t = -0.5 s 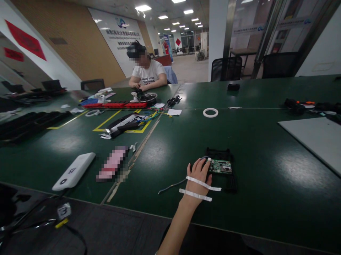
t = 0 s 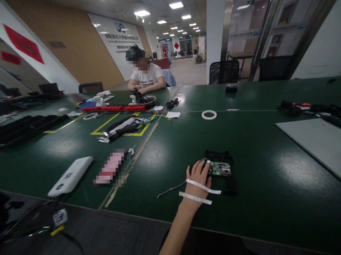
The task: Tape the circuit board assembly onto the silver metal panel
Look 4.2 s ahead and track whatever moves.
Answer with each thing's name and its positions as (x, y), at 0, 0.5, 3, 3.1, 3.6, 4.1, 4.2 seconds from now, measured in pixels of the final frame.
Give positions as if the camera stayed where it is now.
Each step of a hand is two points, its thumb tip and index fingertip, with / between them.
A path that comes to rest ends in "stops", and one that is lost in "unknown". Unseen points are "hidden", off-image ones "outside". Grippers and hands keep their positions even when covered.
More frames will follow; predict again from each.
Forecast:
silver metal panel: (315, 140) (315, 140) (310, 160) (303, 161) (290, 165) (280, 170) (272, 174)
white tape strip: (203, 187) (204, 187) (203, 182) (203, 181) (203, 169) (192, 167) (197, 166)
white tape strip: hidden hidden (196, 188) (196, 187) (198, 172) (184, 171) (189, 170)
white tape strip: (195, 198) (196, 198) (195, 193) (194, 191) (194, 174) (180, 173) (184, 172)
left hand: (207, 178)/(210, 164) (208, 178)/(211, 164) (210, 178)/(211, 164) (213, 179)/(212, 158) (217, 182)/(216, 151) (212, 180)/(211, 147) (215, 180)/(214, 147)

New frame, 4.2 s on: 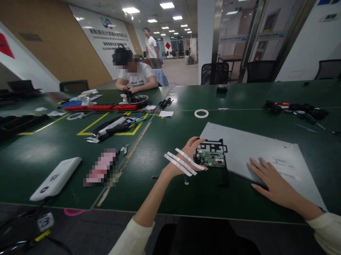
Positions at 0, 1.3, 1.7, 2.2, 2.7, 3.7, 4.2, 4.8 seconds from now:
silver metal panel: (253, 159) (221, 192) (221, 192) (221, 192) (221, 192) (221, 171) stops
circuit board assembly in black bracket: (212, 157) (217, 162) stops
white tape strip: (190, 159) (255, 190) (246, 176) outside (247, 249) (170, 195) (181, 153) (159, 170)
white tape strip: (182, 163) (243, 196) (236, 183) outside (230, 248) (162, 203) (177, 158) (154, 178)
white tape strip: (178, 165) (237, 200) (233, 189) outside (221, 253) (157, 208) (175, 161) (147, 183)
left hand: (206, 171)/(206, 141) (287, 191)/(273, 153) (275, 180)/(259, 159) outside outside (186, 193)/(182, 166) (188, 146)/(188, 136) (172, 163)/(169, 150)
right hand: (253, 186)/(249, 166) (249, 104)/(246, 103) (234, 115)/(234, 110) (263, 115)/(257, 116) (299, 126)/(290, 122) (265, 182)/(262, 167) outside (237, 213)/(228, 197)

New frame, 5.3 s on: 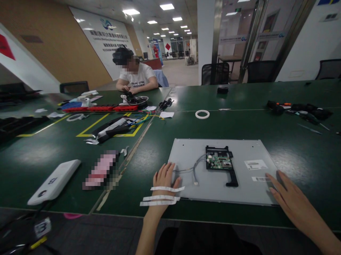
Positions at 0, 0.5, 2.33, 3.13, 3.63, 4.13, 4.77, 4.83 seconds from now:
white tape strip: (167, 189) (188, 181) (196, 180) (197, 176) (207, 181) (209, 180) (236, 151) (235, 148)
white tape strip: (161, 198) (182, 188) (190, 186) (191, 182) (200, 186) (199, 184) (179, 170) (182, 168)
white tape strip: (158, 203) (179, 193) (188, 191) (189, 185) (198, 191) (198, 189) (179, 174) (181, 172)
left hand: (177, 178)/(175, 166) (194, 171)/(194, 158) (208, 177)/(205, 158) (208, 172)/(208, 158) (216, 172)/(214, 159) (213, 170)/(214, 157) (192, 153)/(190, 143) (194, 152)/(193, 142)
right hand: (273, 195)/(269, 177) (237, 180)/(234, 164) (249, 174)/(250, 159) (250, 175)/(251, 161) (250, 172)/(245, 168) (227, 187)/(227, 184) (259, 169)/(259, 166) (252, 162)/(252, 159)

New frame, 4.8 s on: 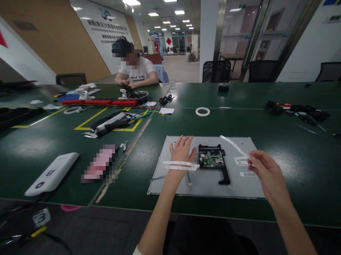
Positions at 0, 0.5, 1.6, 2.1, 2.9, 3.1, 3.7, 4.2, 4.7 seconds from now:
white tape strip: (234, 145) (220, 148) (225, 138) (221, 149) (221, 150) (219, 139) (221, 151) stops
white tape strip: (181, 164) (200, 159) (196, 157) (204, 159) (205, 159) (203, 158) (206, 160) stops
white tape strip: (180, 168) (199, 162) (194, 161) (203, 162) stops
left hand: (194, 148)/(193, 138) (209, 148)/(212, 140) (207, 142)/(209, 137) (213, 149)/(216, 143) (213, 150)/(216, 143) (209, 147)/(211, 137) (216, 151)/(217, 145) stops
right hand: (251, 159)/(251, 157) (225, 153)/(226, 151) (237, 148)/(237, 146) (228, 154)/(227, 154) (229, 151)/(228, 150) (229, 141)/(228, 140) (228, 153)/(228, 152) (227, 158)/(226, 155) (229, 159)/(229, 152)

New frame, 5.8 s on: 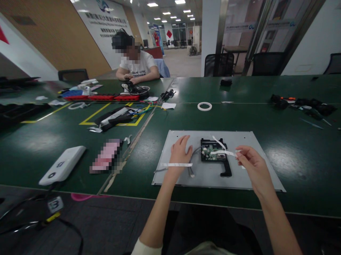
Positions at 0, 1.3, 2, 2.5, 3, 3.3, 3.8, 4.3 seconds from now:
white tape strip: (224, 152) (228, 165) stops
white tape strip: (177, 165) (207, 207) (212, 208) (205, 199) (201, 176) (200, 148) (188, 157) (189, 156)
left hand: (191, 147)/(191, 137) (224, 182)/(222, 165) (226, 181)/(224, 168) (220, 172)/(220, 160) (196, 164)/(196, 154) (188, 163)/(188, 152) (183, 162)/(191, 152) (184, 164)/(193, 157)
right hand: (238, 155)/(236, 151) (238, 162)/(238, 158) (240, 164)/(241, 152) (230, 180)/(226, 177) (217, 182)/(214, 184) (205, 163)/(200, 160) (192, 165)/(189, 164) (191, 166)/(189, 165)

